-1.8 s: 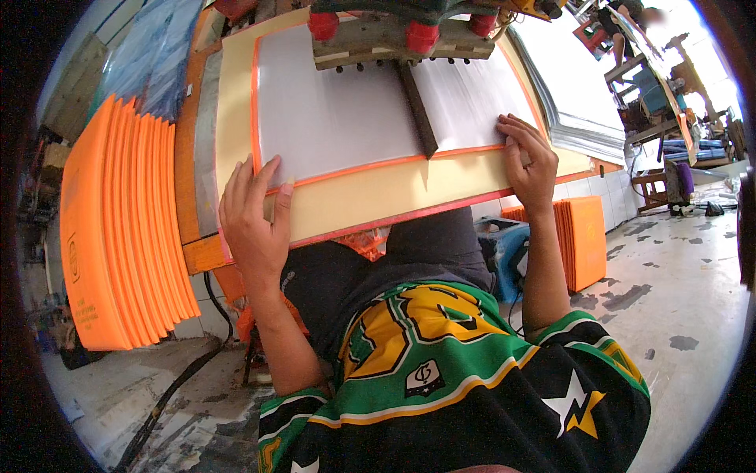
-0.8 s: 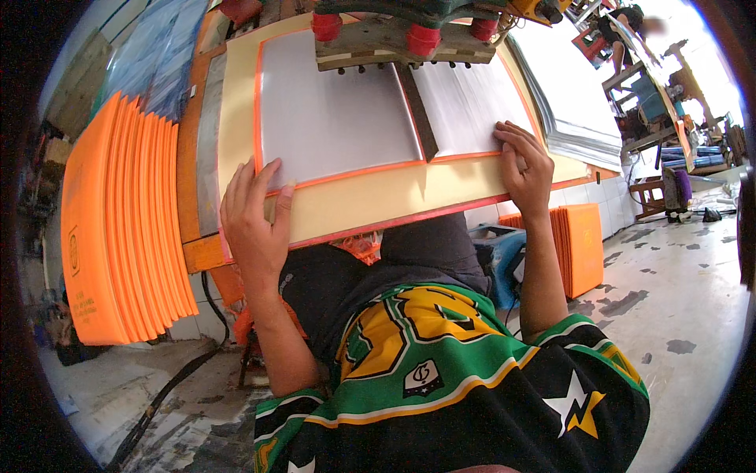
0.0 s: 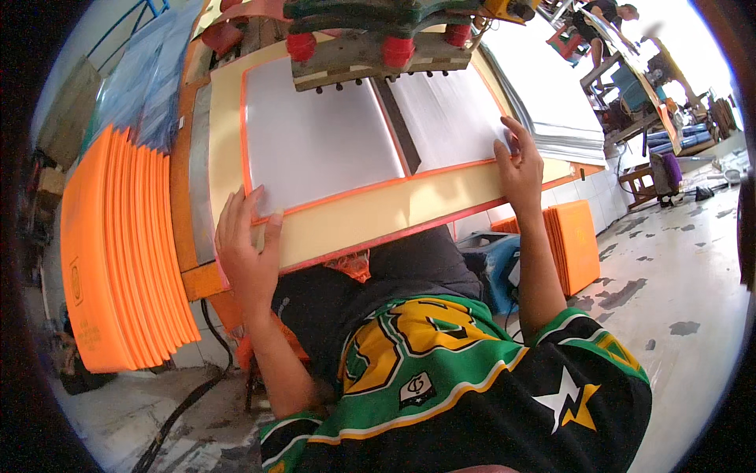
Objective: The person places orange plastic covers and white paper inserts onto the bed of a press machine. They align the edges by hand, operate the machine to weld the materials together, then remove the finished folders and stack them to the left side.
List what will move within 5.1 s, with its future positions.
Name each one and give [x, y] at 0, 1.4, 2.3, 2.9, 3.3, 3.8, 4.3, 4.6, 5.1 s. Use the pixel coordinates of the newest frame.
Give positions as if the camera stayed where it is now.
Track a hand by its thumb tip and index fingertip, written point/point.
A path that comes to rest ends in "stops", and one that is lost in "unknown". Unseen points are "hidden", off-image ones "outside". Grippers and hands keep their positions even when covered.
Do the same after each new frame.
left hand: [277, 213]/[256, 189] [232, 188]/[268, 139] [307, 166]/[315, 145] [304, 166]/[313, 144] unknown
right hand: [502, 143]/[507, 120] [525, 136]/[484, 113] [495, 129]/[467, 117] stops

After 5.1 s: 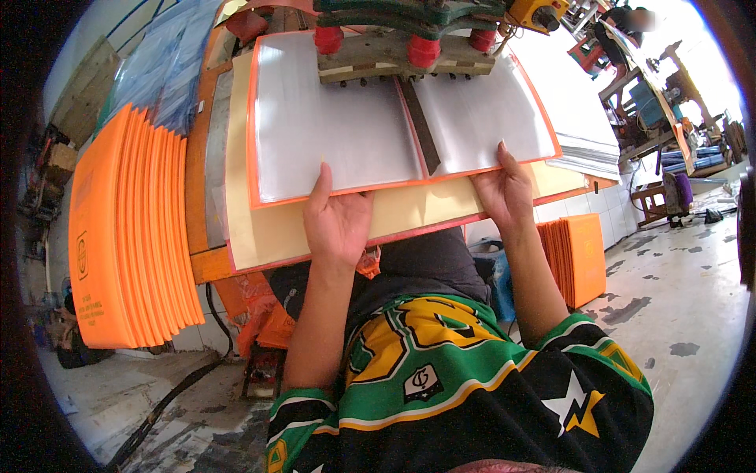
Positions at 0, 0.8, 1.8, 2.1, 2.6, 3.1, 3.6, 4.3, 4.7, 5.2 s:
orange folder with clear sleeves: [403, 104] [339, 203] [336, 211] [334, 212] [252, 236] [296, 245] [308, 238] [307, 237] [308, 236] [298, 249]
left hand: [321, 163]/[329, 141] [235, 300]/[242, 270] [222, 289]/[228, 272] [219, 294]/[223, 276] [167, 330]/[150, 312] [322, 398]/[292, 311] [238, 289]/[219, 274] [241, 286]/[243, 284] [241, 290]/[249, 291] [214, 323]/[232, 310]
right hand: [504, 142]/[486, 129] [515, 210]/[491, 210] [495, 237]/[482, 233] [491, 242]/[480, 238] [408, 288]/[400, 289] [397, 321]/[360, 292] [385, 279]/[365, 276] [376, 276]/[363, 254] [377, 276]/[364, 256] [388, 280]/[366, 260]

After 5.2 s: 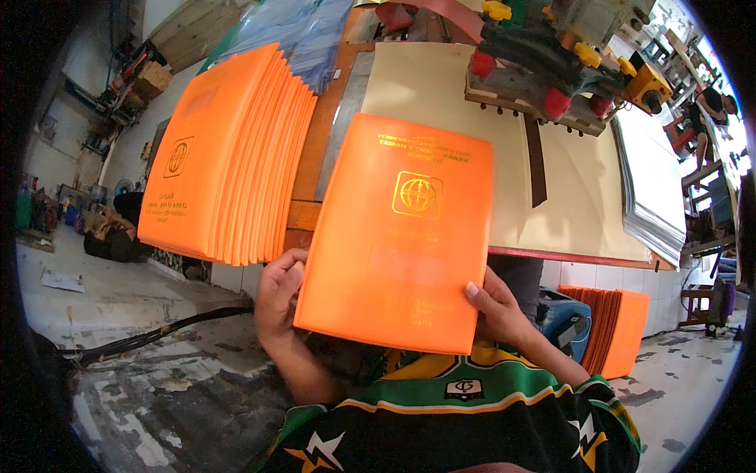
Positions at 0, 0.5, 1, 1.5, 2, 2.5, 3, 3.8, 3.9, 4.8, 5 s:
orange folder with clear sleeves: [402, 229] [375, 215] [364, 190] [302, 185] [171, 148] [183, 152] [184, 160] [202, 134] [207, 122] stops
left hand: [294, 266]/[313, 262] [228, 321]/[271, 253] [336, 283]/[311, 248] [211, 319]/[206, 278] [133, 231]/[136, 210] [134, 234]/[141, 215] [142, 261]/[156, 258] [208, 257]/[188, 216] [208, 256]/[188, 214] [193, 230]/[147, 195] [215, 228]/[157, 188]
right hand: [467, 284]/[451, 262] [458, 261]/[432, 238] [442, 242]/[419, 216] [477, 279]/[454, 277] [484, 291]/[470, 285] [481, 291]/[469, 287] [482, 296]/[470, 288] [570, 310]/[556, 295] [594, 309]/[581, 292] [604, 324]/[625, 323] [598, 328]/[620, 328]

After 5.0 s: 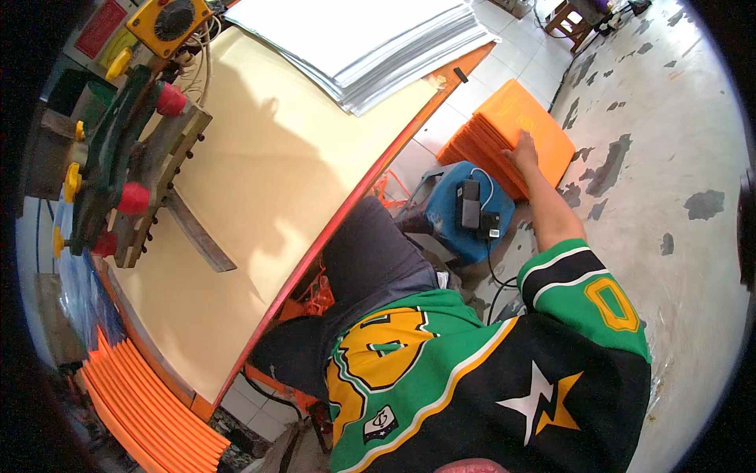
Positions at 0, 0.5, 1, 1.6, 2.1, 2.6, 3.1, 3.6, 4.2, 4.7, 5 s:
orange plastic cover: [528, 128] [526, 130] [602, 31] [336, 130] [276, 171] [373, 203] [388, 308] [354, 65] [356, 179] [324, 210] [320, 241]
right hand: [502, 152]/[521, 128] [520, 146]/[520, 140] [617, 63]/[622, 58] [590, 133]/[604, 137] [474, 134]/[444, 146] [414, 414]/[200, 176] [398, 351]/[391, 311] outside/[567, 1] [458, 220]/[461, 179] [310, 296]/[361, 239] [290, 312]/[331, 266]

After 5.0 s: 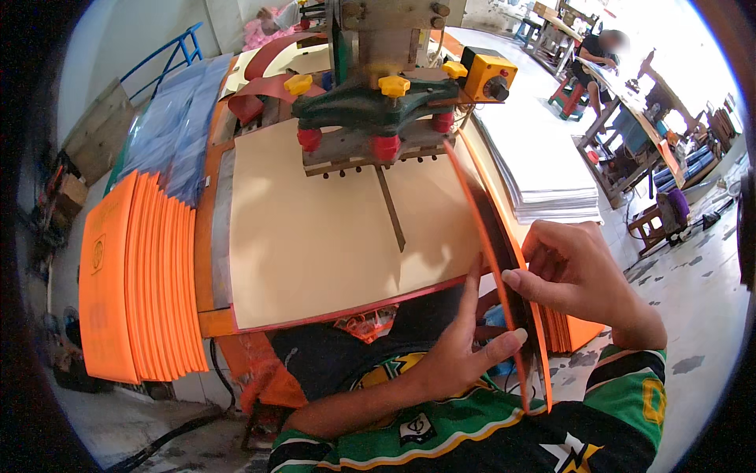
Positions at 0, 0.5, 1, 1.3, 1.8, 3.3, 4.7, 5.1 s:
orange plastic cover: [510, 266] [530, 257] [588, 274] [537, 281] [514, 276] [383, 215] [376, 200] [395, 206]
left hand: [520, 332]/[481, 262] [469, 311]/[459, 267] [470, 304]/[455, 266] [412, 318]/[388, 280] [400, 321]/[400, 292] [263, 221]/[258, 211] [274, 271]/[260, 248] [272, 276]/[269, 258]
right hand: [512, 280]/[538, 271] [658, 212]/[659, 203] [681, 218]/[673, 220] [651, 221]/[642, 231] [633, 236]/[631, 220] [468, 164]/[466, 151] [490, 170]/[484, 156] [523, 198]/[525, 188]

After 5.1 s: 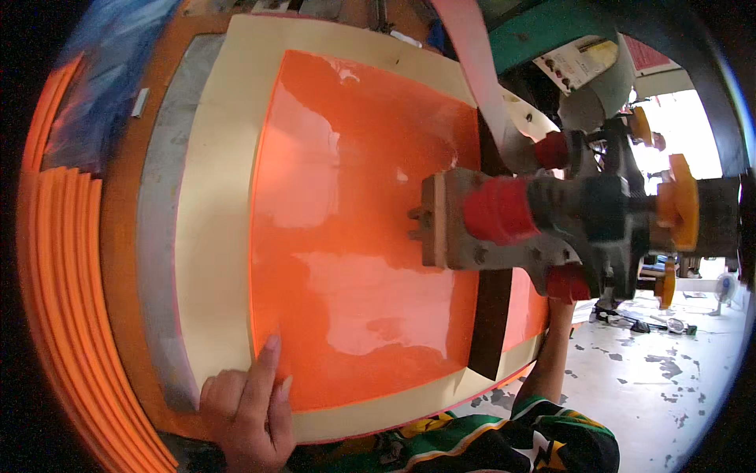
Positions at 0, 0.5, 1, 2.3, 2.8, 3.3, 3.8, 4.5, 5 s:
orange plastic cover: [455, 242] [462, 228] [468, 233] [462, 235] [460, 231] [452, 250] [465, 237] [475, 238] [474, 242]
left hand: [282, 382]/[271, 341] [279, 390]/[279, 345] [289, 392]/[280, 341] [279, 392]/[273, 341] [280, 389]/[273, 337] [280, 383]/[273, 334] [293, 269]/[284, 226] [440, 286]/[450, 240] [439, 285]/[451, 241]
right hand: [553, 269]/[560, 260] [564, 279]/[570, 270] [566, 285]/[572, 276] [569, 278]/[573, 269] [571, 275]/[575, 265] [566, 255]/[569, 246] [534, 236]/[541, 218] [486, 267]/[498, 229] [488, 268]/[499, 228]

